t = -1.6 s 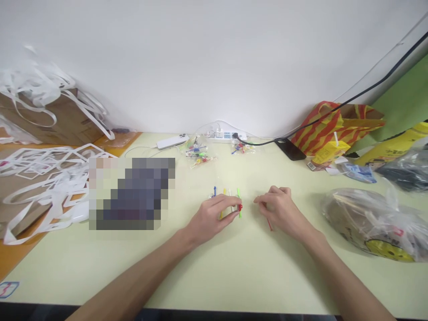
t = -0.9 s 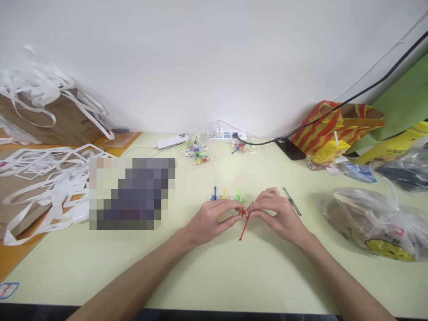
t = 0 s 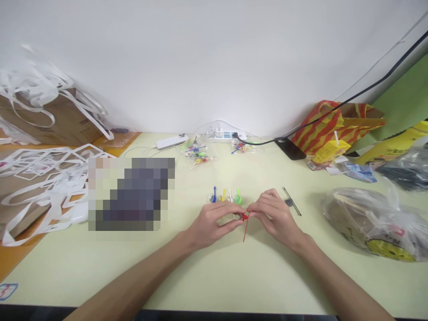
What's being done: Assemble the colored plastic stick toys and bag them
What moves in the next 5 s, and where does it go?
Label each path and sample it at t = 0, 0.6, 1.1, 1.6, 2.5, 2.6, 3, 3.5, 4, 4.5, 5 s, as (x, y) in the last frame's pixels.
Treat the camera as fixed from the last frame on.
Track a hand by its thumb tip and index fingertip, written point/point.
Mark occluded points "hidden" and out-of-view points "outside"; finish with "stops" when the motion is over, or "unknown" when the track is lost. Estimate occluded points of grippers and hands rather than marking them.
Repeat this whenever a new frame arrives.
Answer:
red plastic arrow stick: (247, 222) (251, 218) (245, 213) (251, 202) stops
red suction cup: (244, 217) (246, 216) (244, 211) (249, 202) stops
black suction cup: (289, 202) (289, 202) (289, 202) (289, 202) (289, 202) (287, 203) (279, 213) (269, 213) (245, 224) (241, 217) (239, 211)
black plastic arrow stick: (292, 202) (292, 202) (292, 202) (292, 202) (292, 202) (292, 202) (292, 202) (292, 202) (292, 202) (288, 194) (284, 195)
left hand: (242, 224)/(248, 215) (244, 222)/(250, 214) (243, 221)/(247, 208) (235, 213)/(238, 196) (229, 206)/(236, 199) (229, 206)/(237, 199) (232, 210)/(240, 204) (244, 223)/(248, 212) (249, 231)/(252, 220) (240, 219)/(244, 220) (238, 214)/(245, 208)
right hand: (251, 211)/(248, 215) (251, 215)/(245, 211) (246, 213)/(247, 208) (250, 201)/(249, 201) (286, 190)/(296, 198) (285, 195)/(295, 203) (278, 203)/(279, 207) (269, 211)/(271, 207) (249, 222)/(255, 219) (286, 196)/(295, 198) (289, 202)/(292, 206)

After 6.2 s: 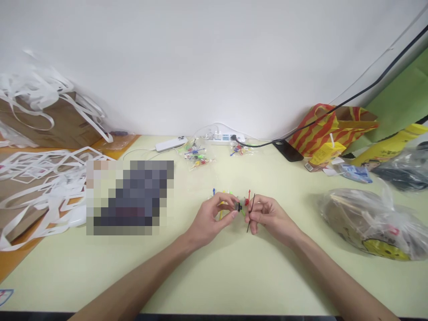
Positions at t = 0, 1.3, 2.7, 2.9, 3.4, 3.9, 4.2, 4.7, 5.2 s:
red plastic arrow stick: (248, 202) (248, 202) (248, 202) (248, 202) (248, 202) (248, 202) (248, 202) (248, 200) (242, 193)
black suction cup: (238, 207) (241, 217) (250, 212) (268, 190) (260, 199) (262, 198) hidden hidden hidden
black plastic arrow stick: (251, 213) (245, 219) (253, 214) (271, 193) (264, 200) (264, 199) (260, 200) (258, 199) (258, 203)
blue stick toy: (214, 192) (214, 192) (214, 192) (214, 192) (219, 200) (222, 197) (222, 198) (231, 202) (231, 202)
yellow stick toy: (221, 207) (221, 207) (221, 207) (221, 207) (221, 207) (229, 202) (229, 201) (237, 208) (235, 207)
white stick toy: (229, 200) (229, 200) (229, 200) (229, 200) (229, 200) (229, 200) (229, 200) (244, 209) (243, 212)
green stick toy: (238, 203) (238, 203) (238, 203) (238, 203) (238, 203) (238, 203) (238, 203) (250, 210) (249, 214)
left hand: (237, 214)/(235, 209) (241, 224)/(246, 216) (243, 227)/(247, 210) (217, 195)/(223, 189) (220, 197)/(222, 197) (223, 199)/(226, 194) (223, 200)/(226, 197) (227, 201)/(233, 197) (213, 195)/(217, 183)
right hand: (249, 216)/(251, 214) (244, 219)/(247, 219) (253, 209)/(254, 214) (270, 188)/(270, 196) (260, 192)/(261, 204) (262, 190)/(261, 191) (255, 195)/(254, 197) (243, 216)/(243, 195) (242, 207)/(239, 200)

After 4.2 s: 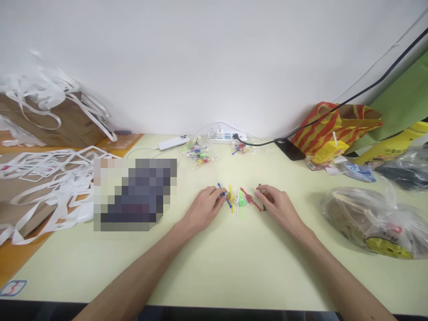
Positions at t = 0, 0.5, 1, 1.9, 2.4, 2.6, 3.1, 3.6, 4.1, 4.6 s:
red plastic arrow stick: (249, 199) (250, 197) (244, 190) stops
black plastic arrow stick: (262, 198) (260, 197) (259, 194) (257, 189) stops
blue stick toy: (224, 195) (233, 199) (233, 200) (246, 184) (250, 187) (247, 188) (238, 203) stops
yellow stick toy: (231, 199) (239, 205) stops
white stick toy: (237, 202) (245, 206) (246, 207) (246, 207) (246, 207) (246, 207) (246, 207) (246, 207) hidden hidden
green stick toy: (241, 202) (252, 207) stops
small clear plastic bag: hidden hidden (202, 203) (202, 203) (203, 202) (203, 202) (205, 206) (213, 215) (221, 222) (222, 229)
left hand: (225, 198)/(228, 195) (229, 199)/(235, 194) (215, 192)/(219, 181) (216, 200)/(214, 191) (213, 193)/(216, 184) (212, 193)/(216, 186) (215, 193)/(221, 187) (224, 197)/(226, 192) (228, 202)/(233, 198) (226, 204)/(234, 206)
right hand: (257, 193)/(256, 195) (245, 213)/(245, 192) (244, 204)/(241, 198) (248, 186)/(247, 183) (250, 193)/(248, 184) (251, 191)/(247, 182) (244, 200)/(240, 204) (242, 201)/(238, 205) (240, 201)/(237, 207) (242, 201)/(239, 208)

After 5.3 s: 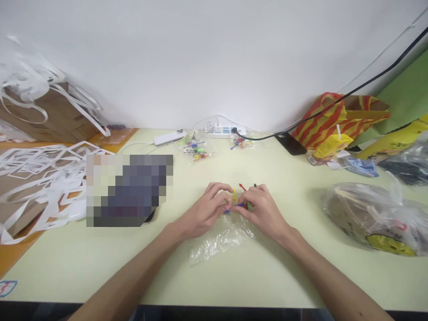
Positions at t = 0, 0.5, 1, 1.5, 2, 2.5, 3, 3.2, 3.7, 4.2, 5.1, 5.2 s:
blue stick toy: (229, 210) (235, 209) (231, 214) (228, 219) (225, 224) (217, 224) (216, 228) (216, 230) hidden hidden (182, 227) (182, 226)
small clear plastic bag: (221, 237) (222, 237) (223, 240) (225, 247) (221, 248) (221, 246) (220, 247) (219, 249) (219, 248) (219, 252) (195, 239) (195, 239)
left hand: (227, 206)/(230, 212) (231, 209)/(234, 214) (234, 210)/(235, 217) (239, 219)/(240, 226) (236, 211)/(239, 219) (231, 206)/(233, 209) (232, 207)/(234, 212) (235, 209)/(236, 215) (237, 211)/(237, 218) (236, 212)/(235, 217) (212, 204)/(213, 206) (212, 204)/(212, 206)
right hand: (231, 207)/(240, 210) (233, 208)/(243, 212) (234, 207)/(236, 208) (231, 213)/(235, 211) (232, 214)/(238, 202) (237, 207)/(245, 206) (231, 223)/(226, 219) (230, 222)/(226, 222) (230, 216)/(231, 225) (228, 220)/(228, 229) (234, 209)/(232, 205) (234, 209)/(232, 204)

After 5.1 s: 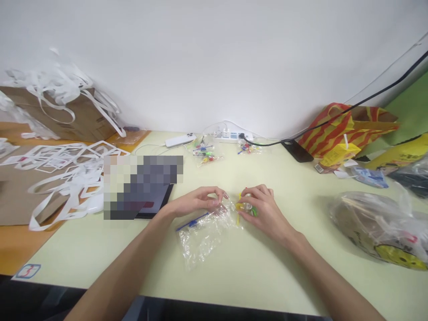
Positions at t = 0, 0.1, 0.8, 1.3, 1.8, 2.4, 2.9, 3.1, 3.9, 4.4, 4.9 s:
blue stick toy: (193, 223) (193, 223) (196, 227) (197, 226) (196, 228) (201, 231) (202, 232) (202, 232) (200, 227) (200, 226) (196, 227)
yellow stick toy: (239, 206) (240, 206) (253, 192) (249, 200) (240, 208) (232, 227) (227, 236) (218, 242) (207, 235) (204, 236) (200, 237)
small clear plastic bag: (205, 235) (204, 235) (207, 239) (207, 240) (209, 242) (213, 244) (215, 245) (214, 246) (209, 245) (207, 244) (207, 241)
left hand: (222, 203)/(222, 205) (221, 203)/(220, 206) (226, 206)/(224, 208) (225, 205)/(224, 207) (225, 207)/(224, 209) (232, 212)/(229, 215) (232, 211)/(230, 214) (232, 211)/(230, 214) (235, 215)/(232, 219) (234, 213)/(231, 217) (228, 210)/(232, 213)
right hand: (241, 211)/(239, 206) (241, 210)/(240, 206) (257, 192)/(257, 189) (246, 207)/(244, 201) (246, 210)/(239, 213) (244, 215)/(238, 224) (237, 220)/(236, 225) (230, 226)/(228, 228) (224, 228)/(221, 231) (224, 224)/(222, 227) (253, 208)/(255, 208)

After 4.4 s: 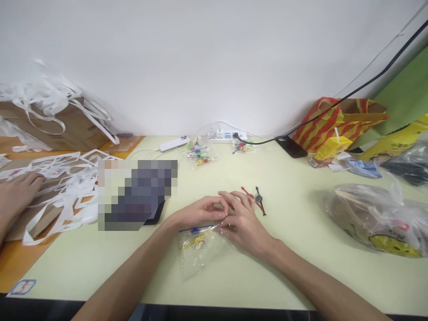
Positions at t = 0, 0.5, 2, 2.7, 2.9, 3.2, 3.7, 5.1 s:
white stick toy: hidden (245, 205) (223, 242) (214, 244) (213, 245) (204, 247) (200, 250) (201, 250)
green stick toy: (249, 207) (249, 207) (249, 207) (249, 207) (249, 207) (249, 207) (249, 207) (232, 230)
left hand: (228, 215)/(226, 219) (223, 211)/(227, 214) (223, 226)/(222, 227) stops
right hand: (221, 226)/(219, 229) (248, 208)/(250, 207) (232, 237)/(229, 247) (227, 231)/(227, 241) (228, 230)/(227, 237) (220, 235)/(219, 240) (220, 233)/(222, 240) (237, 231)/(240, 233)

